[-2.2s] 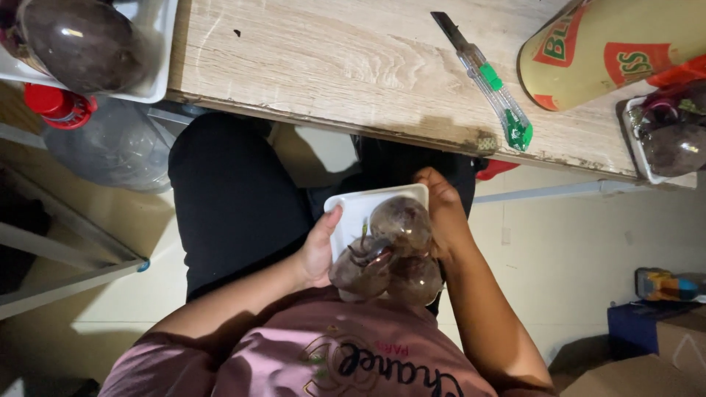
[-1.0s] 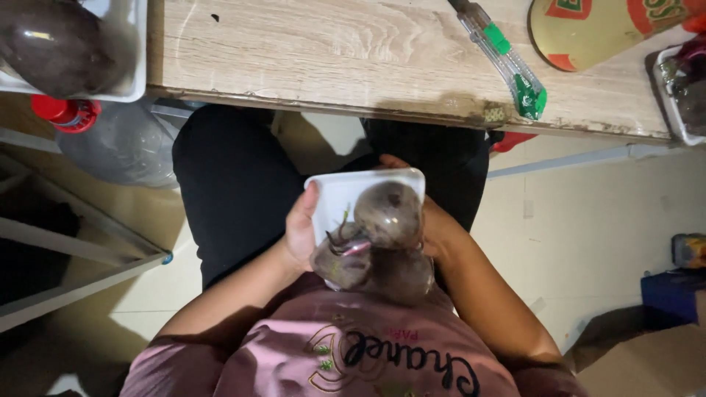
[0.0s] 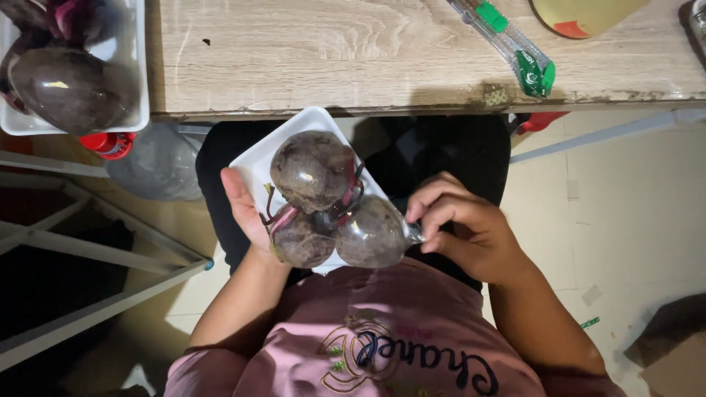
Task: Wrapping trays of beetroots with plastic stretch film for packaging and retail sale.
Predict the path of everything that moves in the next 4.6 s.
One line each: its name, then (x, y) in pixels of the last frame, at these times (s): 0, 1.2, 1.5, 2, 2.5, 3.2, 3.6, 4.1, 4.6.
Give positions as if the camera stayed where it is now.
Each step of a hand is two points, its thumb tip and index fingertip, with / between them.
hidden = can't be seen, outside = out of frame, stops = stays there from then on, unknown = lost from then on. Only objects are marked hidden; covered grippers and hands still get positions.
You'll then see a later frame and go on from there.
film-wrapped white tray of three beetroots: (318, 194) (328, 196) (330, 196) (327, 212) (330, 212) (347, 205) (337, 202) (328, 210) (331, 207)
left hand: (231, 178)/(291, 141) (236, 184)/(306, 137) (234, 182)/(301, 135) (231, 188)/(311, 139) (239, 184)/(324, 141) (262, 182)/(338, 144) (248, 179)/(320, 144) (235, 186)/(299, 150) (242, 182)/(303, 152)
right hand: (418, 246)/(422, 241) (421, 176)/(412, 187) (423, 166)/(413, 175) (399, 179)/(397, 192) (384, 184)/(379, 192) (396, 199)/(386, 187) (400, 196)/(389, 178) (387, 194)/(379, 193) (374, 192)/(363, 192)

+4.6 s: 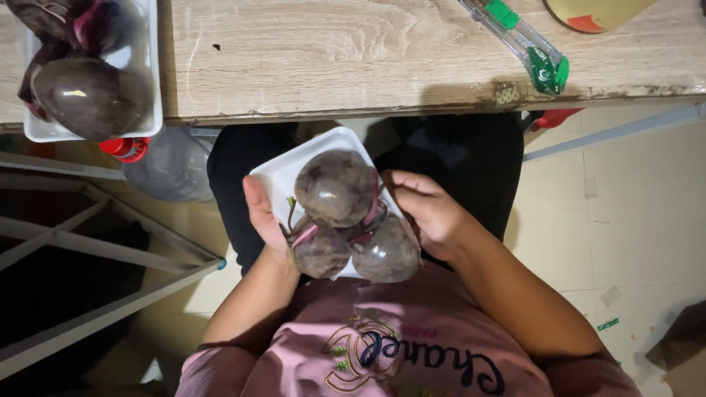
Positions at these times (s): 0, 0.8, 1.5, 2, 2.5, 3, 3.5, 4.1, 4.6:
film-wrapped white tray of three beetroots: (336, 207) (313, 179) (341, 196) (373, 215) (368, 220) (377, 225) (531, 210) outside outside
yellow Bliss stretch film roll: (593, 12) (593, 12) (593, 12) (593, 12) (593, 12) (593, 12) (593, 12) (593, 12) outside
left hand: (249, 184)/(308, 153) (229, 166)/(296, 127) (263, 164)/(323, 143) (325, 170)/(370, 154) (285, 171)/(340, 127) (299, 172)/(345, 136) (340, 180)/(361, 157) unknown
right hand: (379, 192)/(369, 192) (405, 195)/(402, 184) (423, 189)/(381, 159) (419, 234)/(396, 180) (413, 232)/(392, 169) (425, 222)/(400, 177) (567, 145)/(554, 193) outside outside

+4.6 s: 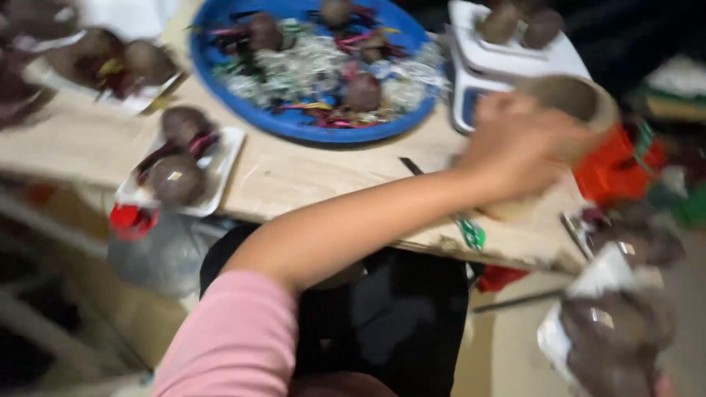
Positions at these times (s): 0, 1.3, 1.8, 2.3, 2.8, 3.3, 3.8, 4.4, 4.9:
film-wrapped white tray of three beetroots: (607, 325) (523, 203) (482, 196) stops
yellow Bliss stretch film roll: (535, 143) (341, 334) (353, 349) (349, 359) (345, 344) (344, 348) (344, 345) (298, 339) (301, 342)
white tray of three long-stemmed beetroots: (17, 94) (17, 94) (17, 94) (17, 94) (17, 94) (8, 89) outside outside outside
left hand: (561, 167)/(584, 135) (296, 326)/(283, 311) (317, 337)/(309, 330) (218, 315)/(225, 303) outside outside outside outside outside
right hand: (663, 319)/(653, 280) (551, 188)/(553, 192) (435, 317)/(429, 295) (298, 345)/(298, 312) (295, 337)/(296, 306) (293, 337)/(295, 306) (291, 337)/(292, 307) (295, 332)/(296, 301) (301, 335)/(300, 302)

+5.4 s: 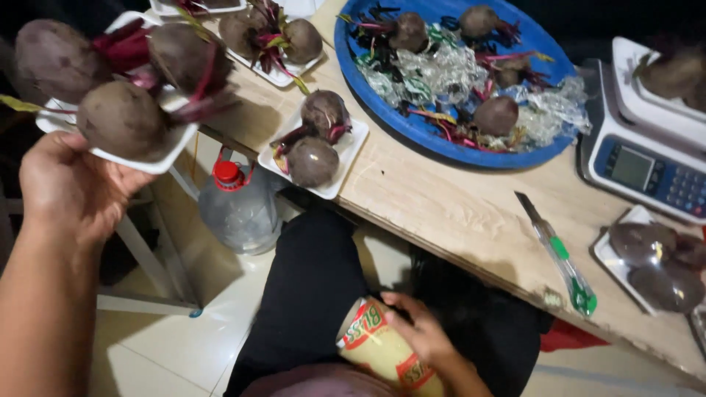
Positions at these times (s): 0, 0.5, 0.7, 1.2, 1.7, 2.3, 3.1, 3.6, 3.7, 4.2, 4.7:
yellow Bliss stretch film roll: (392, 353) (400, 364) (418, 384) (418, 384) (404, 373) (407, 345) outside outside outside outside outside
white tray of three long-stemmed beetroots: (121, 90) (349, 252) (399, 286) (439, 307) (419, 308) (476, 379) outside outside outside outside outside
left hand: (88, 140)/(116, 108) (282, 268)/(305, 264) (337, 301)/(346, 296) (376, 336)/(372, 343) (350, 339)/(367, 308) (379, 363)/(394, 292) outside/(497, 386) outside outside outside outside
right hand: (389, 314)/(385, 298) (458, 314)/(418, 287) (480, 325)/(438, 297) (490, 320)/(466, 291) (548, 331)/(532, 312) outside outside outside outside outside outside

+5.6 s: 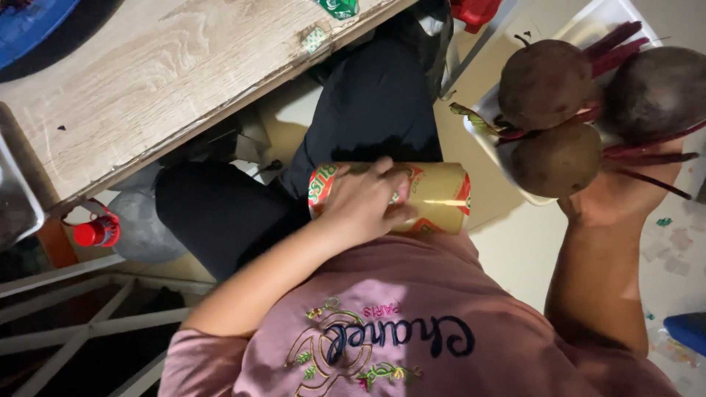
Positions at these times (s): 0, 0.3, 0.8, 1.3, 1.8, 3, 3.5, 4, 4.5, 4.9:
yellow Bliss stretch film roll: (390, 197) (392, 195) (379, 199) (381, 198) (377, 197) (374, 205) stops
white tray of three long-stemmed beetroots: (590, 105) (611, 111) (576, 124) (572, 104) (538, 95) (441, 115) (441, 117) (442, 116) (475, 112) (512, 109)
left hand: (419, 212)/(401, 197) (460, 191)/(453, 150) (448, 220)/(461, 183) (470, 214)/(456, 183) (457, 213)/(443, 181) (463, 213)/(448, 204) (463, 214)/(446, 202) (468, 208)/(451, 184) (482, 170)/(471, 145) (455, 186)/(450, 167)
right hand: (667, 97)/(633, 54) (679, 114)/(673, 67) (661, 115)/(631, 82) (648, 98)/(622, 48) (620, 69)/(587, 28) (558, 83)/(501, 60) (555, 73)/(493, 53) (565, 61)/(498, 43) (602, 58)/(529, 43) (627, 83)/(558, 59)

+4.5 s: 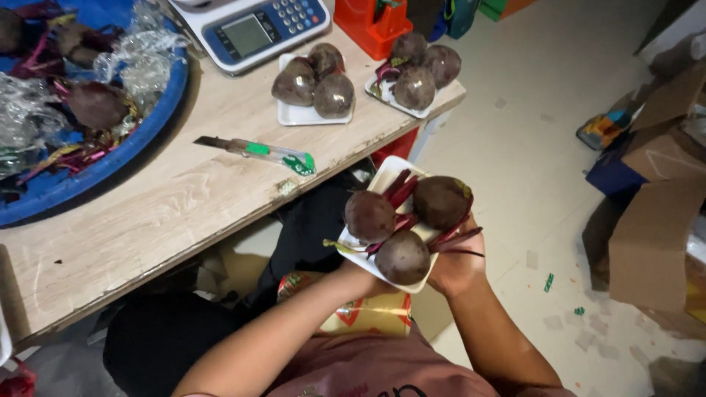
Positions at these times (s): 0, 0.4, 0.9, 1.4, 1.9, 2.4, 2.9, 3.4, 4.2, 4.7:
white tray of three long-stemmed beetroots: (403, 223) (424, 219) (434, 218) (451, 210) (438, 214) (437, 213) (437, 213) (437, 214) (435, 218) (435, 219)
left hand: (418, 264)/(407, 248) (402, 281)/(395, 267) (393, 287)/(392, 274) (400, 301)/(395, 272) (408, 299)/(404, 251) (400, 293)/(385, 262) (345, 286)/(351, 279) (347, 277)/(348, 280) (337, 281)/(343, 274) (347, 280)/(345, 282)
right hand: (462, 189)/(424, 183) (479, 200)/(441, 190) (484, 200)/(448, 191) (492, 188)/(460, 182) (478, 194)/(444, 187) (480, 189)/(447, 181) (480, 192)/(447, 182) (481, 189)/(443, 180) (479, 193)/(446, 185) (477, 197)/(449, 190)

